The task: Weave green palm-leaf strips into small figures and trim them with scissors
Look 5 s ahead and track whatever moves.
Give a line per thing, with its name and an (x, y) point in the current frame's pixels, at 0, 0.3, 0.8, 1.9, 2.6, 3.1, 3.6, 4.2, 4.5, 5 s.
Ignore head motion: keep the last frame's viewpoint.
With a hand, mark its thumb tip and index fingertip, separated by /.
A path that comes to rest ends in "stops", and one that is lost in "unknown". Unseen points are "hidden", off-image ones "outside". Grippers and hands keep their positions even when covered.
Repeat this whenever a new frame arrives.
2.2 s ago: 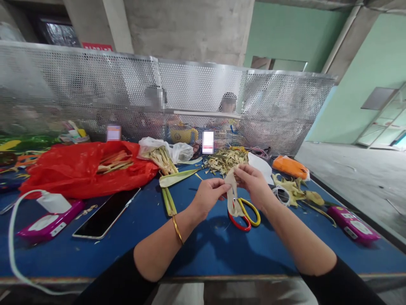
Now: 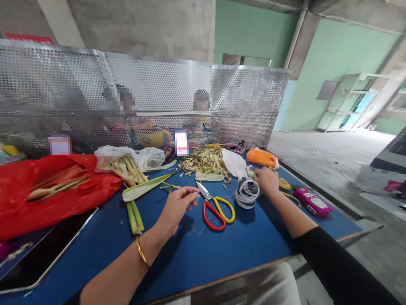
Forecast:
narrow pale leaf strip: hidden (267, 155) (203, 186) (198, 200) (188, 210) (189, 199) (190, 207) (192, 202) (190, 196) (180, 188)
red and yellow scissors: (216, 208) (216, 208) (216, 208) (216, 208) (216, 208) (216, 208) (216, 208) (216, 208) (216, 208) (206, 202)
left hand: (199, 193)/(200, 192) (201, 194)/(202, 194) (196, 185)/(202, 190) (196, 201)/(198, 203) (198, 201)/(198, 207) (194, 198)/(193, 206) (198, 197)/(194, 209) (196, 197)/(195, 208) (191, 195)/(191, 204) (183, 183)/(181, 194)
right hand: (256, 174)/(254, 178) (269, 153)/(266, 156) (205, 187)/(205, 191) (204, 188)/(206, 187) (197, 198)/(198, 196) (207, 178)/(208, 175) (190, 197)/(199, 199) (195, 193)/(203, 197) (203, 189)/(208, 192) (209, 206)/(207, 197)

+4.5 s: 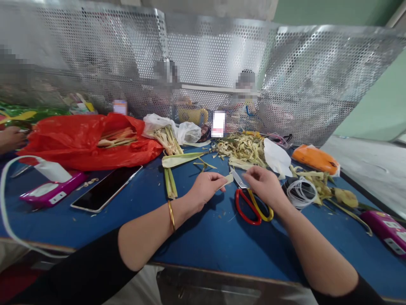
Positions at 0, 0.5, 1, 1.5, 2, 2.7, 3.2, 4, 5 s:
narrow pale leaf strip: (227, 180) (218, 168) (206, 156) (212, 166) (216, 174) (226, 169) (228, 167) (231, 173) (241, 184)
red and yellow scissors: (251, 202) (242, 191) (248, 183) (248, 189) (243, 191) (246, 203) stops
left hand: (228, 179)/(226, 188) (223, 164)/(217, 175) (209, 152)/(211, 158) (219, 161)/(214, 170) (221, 168)/(221, 166) (219, 168)/(222, 163) (231, 181)/(232, 186) (232, 182)/(227, 182) (237, 181)/(232, 189)
right hand: (242, 176)/(247, 181) (243, 196)/(241, 186) (251, 172)/(235, 179) (239, 179)/(233, 185) (244, 190)/(245, 186) (240, 174)/(242, 178) (232, 188)/(228, 189) (231, 184)/(232, 185) (229, 184)/(234, 184)

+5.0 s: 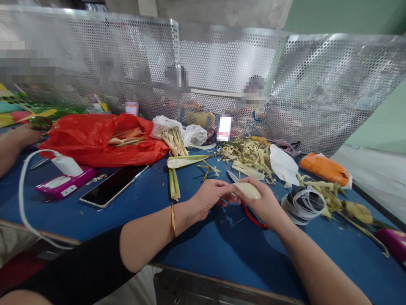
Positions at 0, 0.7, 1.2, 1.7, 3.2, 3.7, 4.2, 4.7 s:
narrow pale leaf strip: (246, 190) (238, 179) (235, 178) (246, 185) (235, 177) (238, 178) (238, 178) (246, 180)
left hand: (241, 186)/(236, 194) (234, 183)/(230, 187) (234, 187)/(230, 189) (240, 185)/(235, 191) (233, 189)/(232, 190) (236, 187)/(235, 188) (233, 189)/(231, 190) (237, 186)/(237, 188)

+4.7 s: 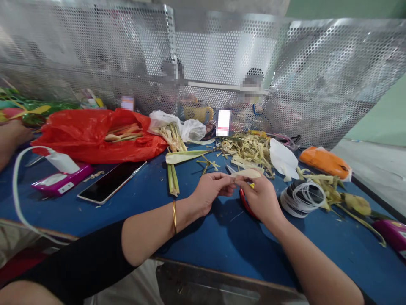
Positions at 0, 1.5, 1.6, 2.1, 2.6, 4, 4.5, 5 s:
narrow pale leaf strip: (246, 175) (223, 172) (224, 172) (236, 170) (235, 168) (235, 168) (235, 169) (234, 173)

